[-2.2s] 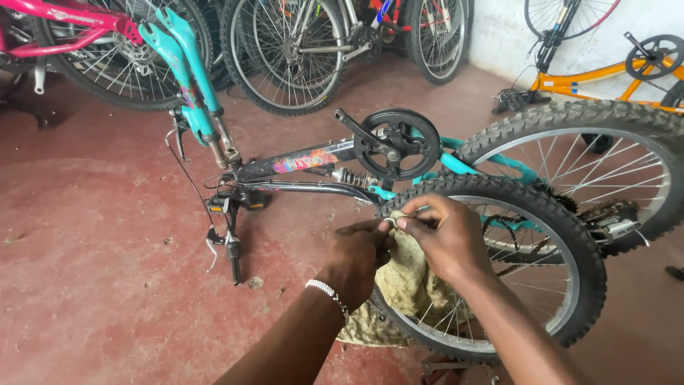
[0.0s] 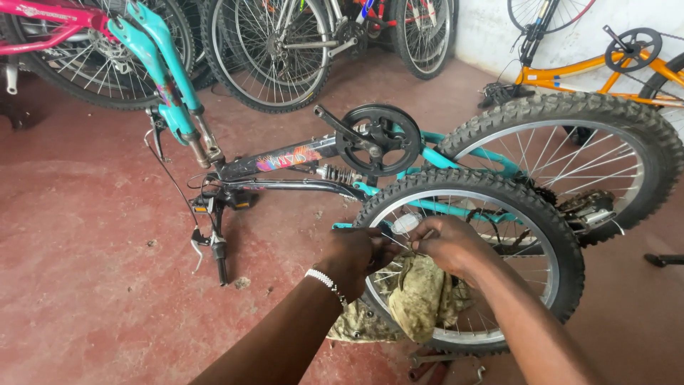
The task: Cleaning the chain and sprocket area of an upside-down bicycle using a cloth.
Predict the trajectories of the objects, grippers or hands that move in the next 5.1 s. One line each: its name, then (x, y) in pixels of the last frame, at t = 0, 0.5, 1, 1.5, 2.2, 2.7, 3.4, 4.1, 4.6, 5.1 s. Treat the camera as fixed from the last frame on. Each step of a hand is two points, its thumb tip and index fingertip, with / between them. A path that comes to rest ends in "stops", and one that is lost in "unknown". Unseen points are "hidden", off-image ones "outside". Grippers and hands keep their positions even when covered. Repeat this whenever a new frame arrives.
stained pale yellow cloth: (423, 296) (387, 256) (376, 290) (392, 262) (379, 284) (393, 289) (402, 280) (371, 293) (373, 286) (392, 293)
left hand: (380, 236)/(378, 233) (389, 220)/(390, 208) (388, 224)/(389, 216) (384, 216)/(366, 203) (390, 203)/(384, 199) (387, 224)/(380, 222) (386, 213)/(395, 218) (381, 210)/(387, 202) (391, 202)/(390, 210) (392, 206)/(389, 204)
right hand: (415, 244)/(416, 241) (417, 215)/(413, 213) (399, 215)/(398, 217) (391, 209)/(400, 221) (393, 206)/(382, 208) (389, 229)/(389, 221) (392, 220)/(390, 215) (384, 217)/(389, 210) (389, 208)/(396, 227) (395, 200)/(388, 206)

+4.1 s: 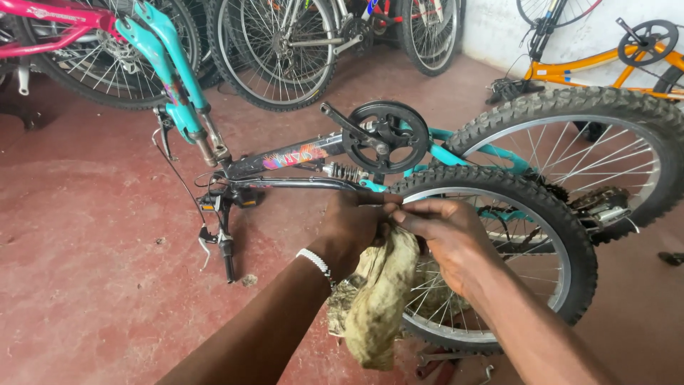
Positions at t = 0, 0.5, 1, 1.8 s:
stained pale yellow cloth: (381, 294) (382, 287) (402, 294) (388, 280)
left hand: (390, 210)/(396, 202) (401, 201)/(399, 209) (401, 206)/(398, 204) (403, 198)/(393, 218)
right hand: (394, 217)/(398, 210) (399, 208)/(406, 227) (404, 199)/(397, 206) (407, 206)/(404, 220)

